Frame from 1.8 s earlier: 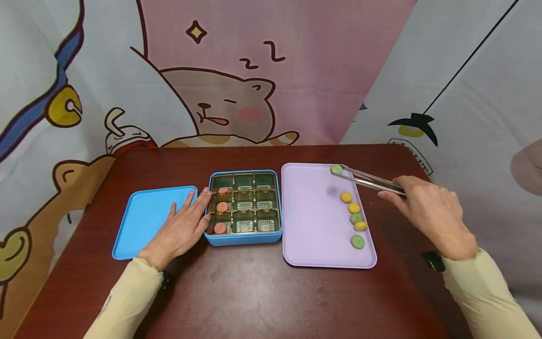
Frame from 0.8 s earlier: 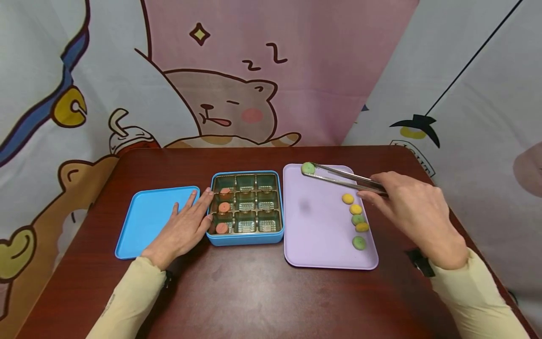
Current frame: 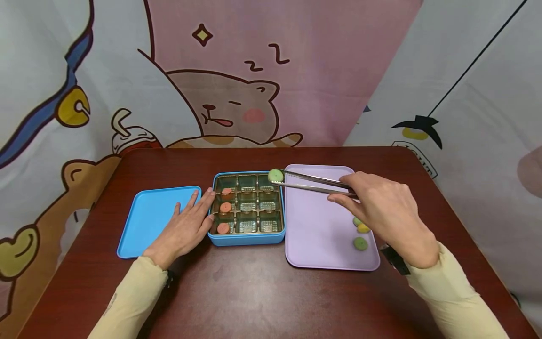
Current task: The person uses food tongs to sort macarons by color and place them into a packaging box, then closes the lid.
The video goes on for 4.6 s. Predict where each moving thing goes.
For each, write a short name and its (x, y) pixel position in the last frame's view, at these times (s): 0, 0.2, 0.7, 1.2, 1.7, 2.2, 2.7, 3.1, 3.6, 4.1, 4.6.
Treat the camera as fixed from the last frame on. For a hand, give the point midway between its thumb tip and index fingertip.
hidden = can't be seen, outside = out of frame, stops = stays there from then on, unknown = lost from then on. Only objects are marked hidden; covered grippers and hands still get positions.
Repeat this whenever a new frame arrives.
metal food tongs: (322, 186) (314, 185) (296, 195) (289, 208) (283, 217) (280, 217) (278, 216) (276, 217) (294, 211) (335, 203) (377, 207)
green macaron: (275, 176) (267, 178) (251, 190) (247, 208) (245, 219) (244, 222) (244, 223) stops
right hand: (342, 195) (337, 198) (319, 204) (309, 215) (301, 220) (301, 222) (297, 219) (295, 221) (314, 216) (359, 213) (397, 216)

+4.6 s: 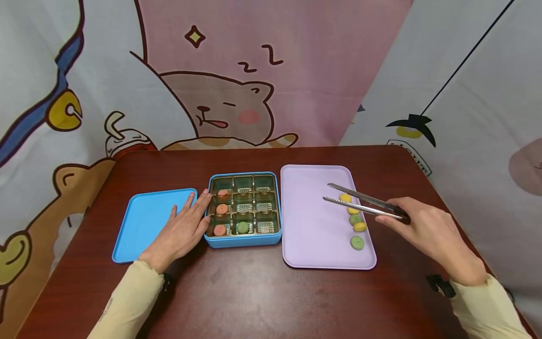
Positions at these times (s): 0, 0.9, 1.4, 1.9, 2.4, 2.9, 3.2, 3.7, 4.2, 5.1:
metal food tongs: (373, 205) (405, 217) (403, 223) (389, 222) (389, 225) (386, 224) (385, 222) (380, 216) (374, 208) (350, 195)
green macaron: (355, 219) (355, 219) (354, 219) (344, 220) (342, 220) (342, 220) (342, 219) (336, 211) (329, 202) (304, 191)
right hand: (392, 214) (427, 227) (425, 231) (409, 229) (407, 232) (406, 232) (404, 232) (400, 223) (393, 217) (370, 202)

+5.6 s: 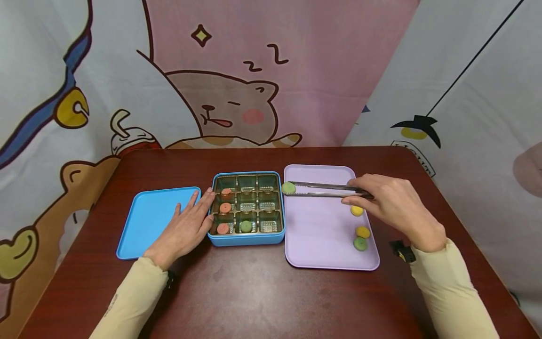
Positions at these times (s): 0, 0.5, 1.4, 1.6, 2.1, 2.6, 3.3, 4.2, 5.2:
metal food tongs: (333, 190) (312, 190) (285, 190) (282, 189) (280, 191) (278, 192) (277, 192) (345, 206) (403, 232)
green macaron: (289, 188) (268, 191) (246, 196) (245, 196) (244, 199) (245, 200) (246, 207) stops
right hand: (353, 197) (331, 195) (304, 195) (302, 196) (298, 198) (296, 198) (298, 197) (367, 216) (423, 241)

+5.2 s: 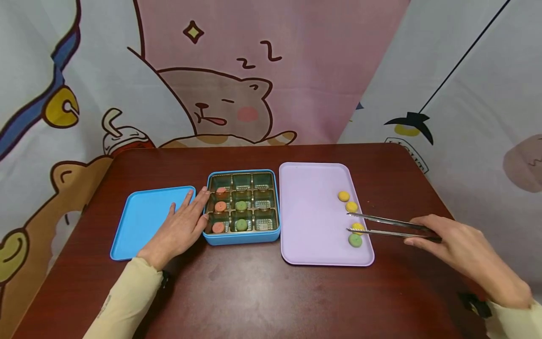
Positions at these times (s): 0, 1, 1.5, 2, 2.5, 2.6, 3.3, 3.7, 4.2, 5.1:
metal food tongs: (396, 228) (402, 238) (384, 230) (380, 229) (379, 230) (379, 230) (373, 219) (364, 211) (352, 202) (330, 191)
green macaron: (355, 240) (355, 240) (338, 232) (333, 229) (334, 229) (334, 229) (327, 217) (318, 211) (307, 201) (286, 191)
right hand: (417, 237) (422, 243) (400, 235) (397, 234) (397, 235) (397, 235) (391, 225) (381, 217) (371, 208) (351, 195)

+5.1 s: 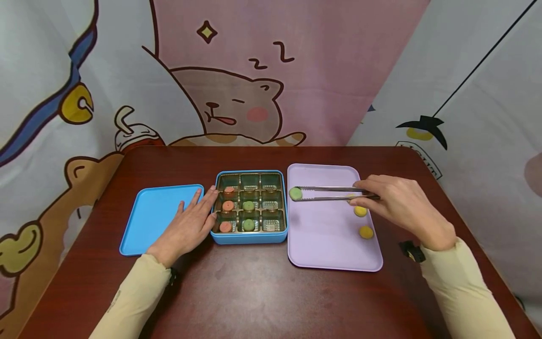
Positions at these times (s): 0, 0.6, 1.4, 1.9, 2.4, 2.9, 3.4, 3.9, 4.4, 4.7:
metal food tongs: (340, 194) (318, 184) (302, 174) (293, 174) (289, 173) (283, 175) (280, 174) (279, 173) (281, 175) (285, 176)
green macaron: (296, 193) (275, 184) (260, 176) (254, 176) (252, 177) (250, 181) (250, 182) (250, 183) stops
right hand: (361, 199) (340, 187) (321, 178) (310, 177) (303, 178) (298, 181) (296, 179) (295, 180) (297, 179) (301, 178)

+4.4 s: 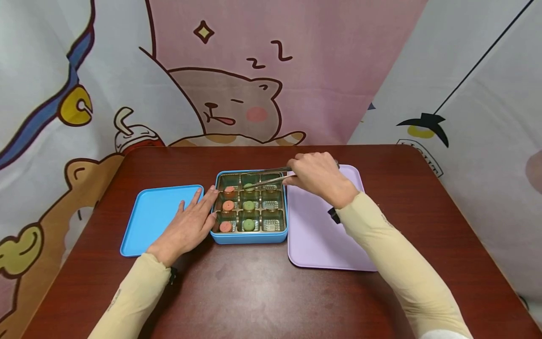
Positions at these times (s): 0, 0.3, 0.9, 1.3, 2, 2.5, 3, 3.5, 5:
metal food tongs: (279, 175) (284, 175) (300, 178) (319, 182) (351, 187) (368, 191) (380, 196) (387, 203) (389, 204)
right hand: (296, 179) (300, 178) (318, 186) (337, 191) (371, 198) (387, 201) (400, 205) (406, 212) (409, 214)

